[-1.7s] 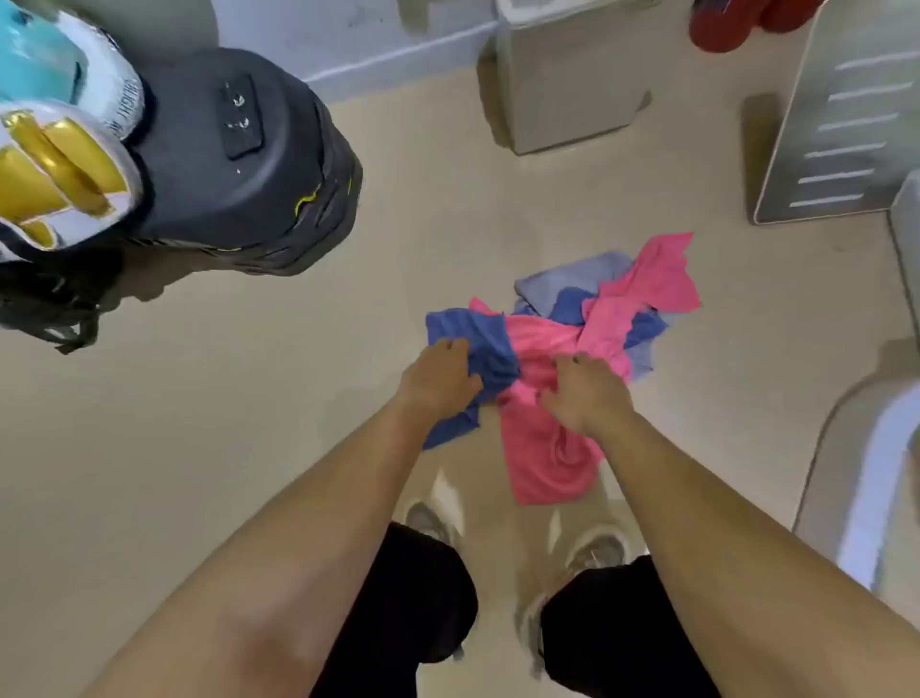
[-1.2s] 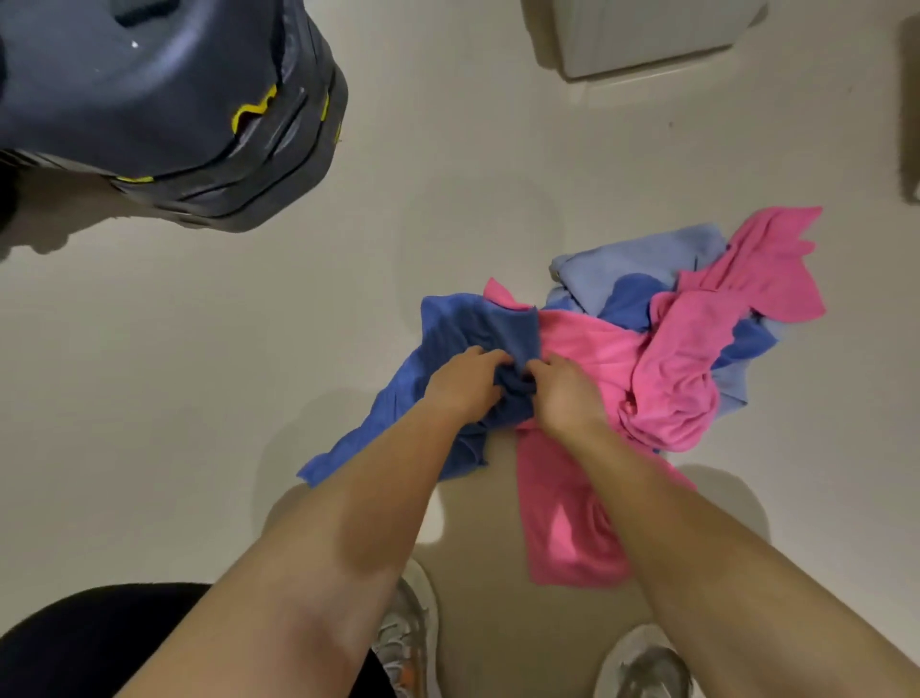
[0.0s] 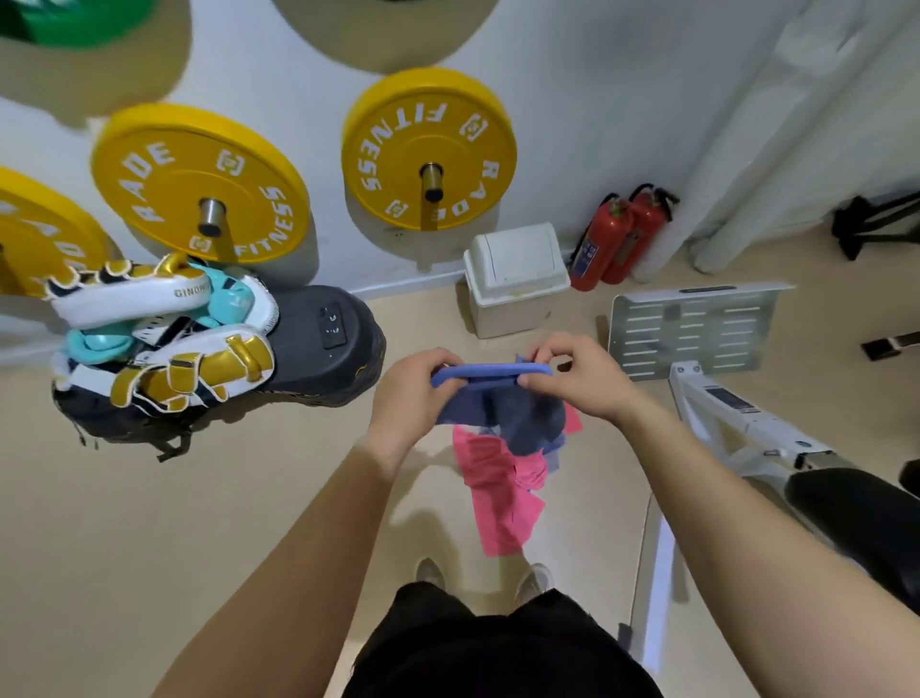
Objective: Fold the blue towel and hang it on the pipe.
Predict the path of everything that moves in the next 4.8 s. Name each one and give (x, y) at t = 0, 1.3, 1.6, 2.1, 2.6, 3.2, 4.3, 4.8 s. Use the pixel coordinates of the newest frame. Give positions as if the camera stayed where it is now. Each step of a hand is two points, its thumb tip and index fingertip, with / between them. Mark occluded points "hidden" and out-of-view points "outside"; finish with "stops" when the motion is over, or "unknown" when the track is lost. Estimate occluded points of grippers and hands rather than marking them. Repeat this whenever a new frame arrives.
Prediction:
blue towel: (503, 403) (488, 499) (525, 471) (535, 439) (521, 479) (559, 385) (516, 453) (530, 471)
left hand: (457, 380)/(462, 374) (505, 418)/(510, 411) (509, 416)/(502, 423) (471, 409)/(477, 415) (505, 415)/(505, 419) (452, 423)/(456, 435) (430, 456)/(454, 445) (441, 433)/(437, 439)
right hand: (525, 383)/(543, 381) (508, 429)/(518, 409) (543, 358)/(546, 368) (645, 322)/(649, 322) (518, 417)/(532, 429) (686, 290)/(680, 285) (541, 404)/(552, 423) (600, 406)/(603, 384)

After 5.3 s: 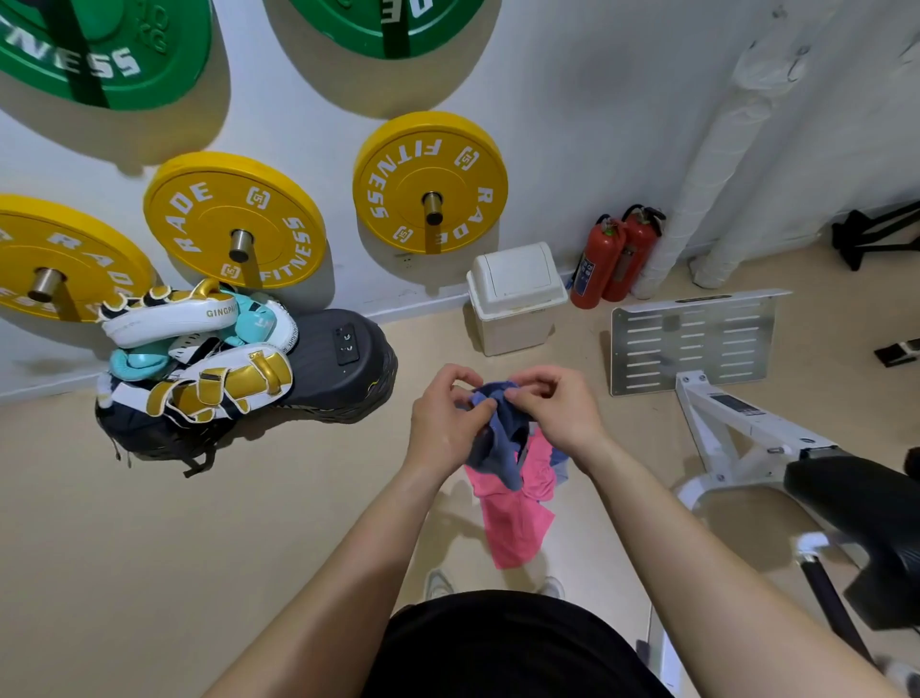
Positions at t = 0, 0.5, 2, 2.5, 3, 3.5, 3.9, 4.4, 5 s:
blue towel: (499, 435) (513, 448) (504, 364) (505, 379) (508, 373) (486, 364) (478, 353) (497, 384) (495, 448)
left hand: (488, 404)/(481, 391) (492, 413)/(503, 404) (430, 415)/(423, 413) (378, 418)/(388, 410) (403, 404)/(399, 399) (362, 322)/(367, 327) (356, 324)/(362, 328) (439, 348)/(432, 350) (478, 401)/(484, 392)
right hand: (511, 397)/(508, 389) (513, 401)/(505, 397) (541, 268)/(538, 273) (582, 285)/(581, 289) (597, 296)/(597, 301) (595, 316)/(596, 323) (607, 290)/(603, 295) (556, 338)/(559, 342) (503, 398)/(498, 394)

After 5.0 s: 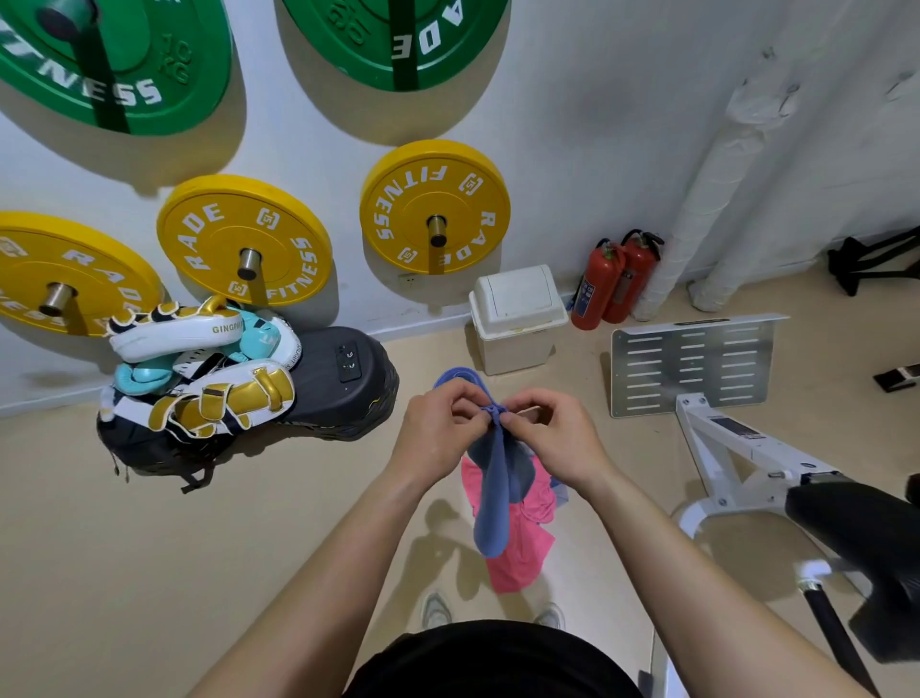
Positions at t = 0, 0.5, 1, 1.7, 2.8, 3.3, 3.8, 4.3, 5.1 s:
blue towel: (496, 468) (503, 444) (489, 445) (484, 446) (484, 443) (523, 392) (508, 382) (509, 395) (497, 422)
left hand: (480, 421)/(485, 412) (436, 387)/(435, 387) (441, 436)/(431, 431) (419, 420)/(440, 422) (491, 386)/(487, 381) (483, 420)/(467, 425) (421, 404)/(417, 413) (403, 365)/(396, 370) (489, 394)/(496, 389)
right hand: (504, 419)/(499, 415) (504, 411)/(504, 406) (499, 415)/(498, 411) (529, 408)/(529, 406) (488, 402)/(487, 384) (535, 300)/(538, 307) (566, 309)/(584, 314) (606, 333)/(614, 343) (496, 406)/(495, 391)

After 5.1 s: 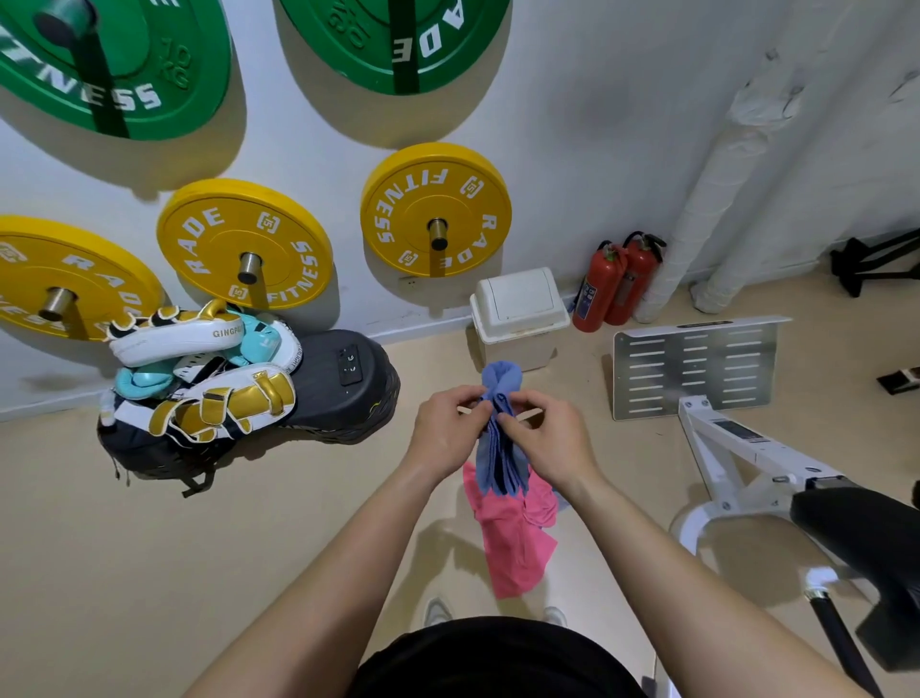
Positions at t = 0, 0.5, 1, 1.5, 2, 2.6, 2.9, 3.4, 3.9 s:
blue towel: (500, 432) (472, 423) (460, 431) (453, 453) (482, 435) (542, 402) (552, 398) (584, 322) (707, 175)
left hand: (492, 404)/(499, 398) (441, 406)/(456, 395) (423, 410)/(440, 405) (402, 403)/(412, 400) (440, 396)/(452, 384) (528, 377)/(488, 358) (532, 360)/(495, 354) (541, 274)/(527, 293) (691, 150)/(673, 137)
right hand: (499, 415)/(498, 401) (525, 409)/(511, 408) (506, 451)/(491, 420) (500, 444)/(500, 432) (507, 450)/(522, 429) (565, 359)/(561, 353) (576, 344)/(592, 355) (629, 283)/(626, 279) (777, 129)/(764, 154)

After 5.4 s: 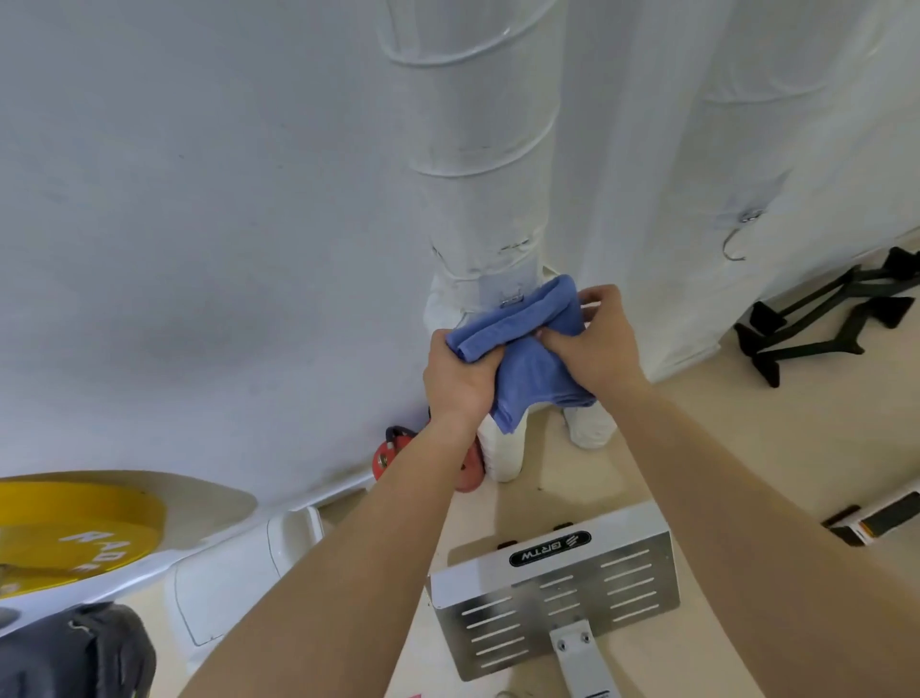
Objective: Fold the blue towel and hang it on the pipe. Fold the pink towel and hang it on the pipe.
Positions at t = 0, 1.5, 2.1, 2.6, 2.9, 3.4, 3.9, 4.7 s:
blue towel: (523, 353) (528, 361) (522, 354) (527, 355) (524, 356) (510, 371) stops
left hand: (492, 335)/(473, 343) (515, 367)/(506, 326) (506, 370)/(504, 328) (518, 392)/(504, 321) (503, 397)/(484, 318) (184, 670)/(180, 537) outside outside
right hand: (540, 324)/(578, 302) (536, 360)/(533, 314) (528, 372)/(532, 312) (528, 388)/(544, 306) (542, 381)/(554, 302) (261, 670)/(290, 544) outside outside

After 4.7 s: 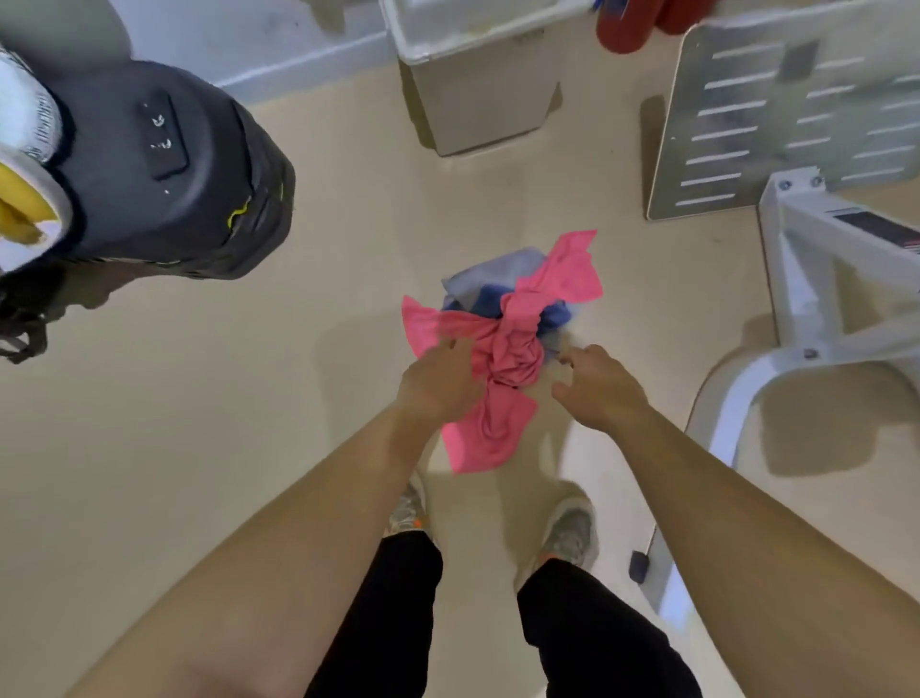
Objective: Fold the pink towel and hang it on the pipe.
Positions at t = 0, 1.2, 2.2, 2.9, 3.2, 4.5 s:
pink towel: (529, 309) (533, 353) (517, 124) (429, 215) (443, 230) (506, 257)
left hand: (477, 371)/(465, 338) (513, 353)/(511, 351) unknown

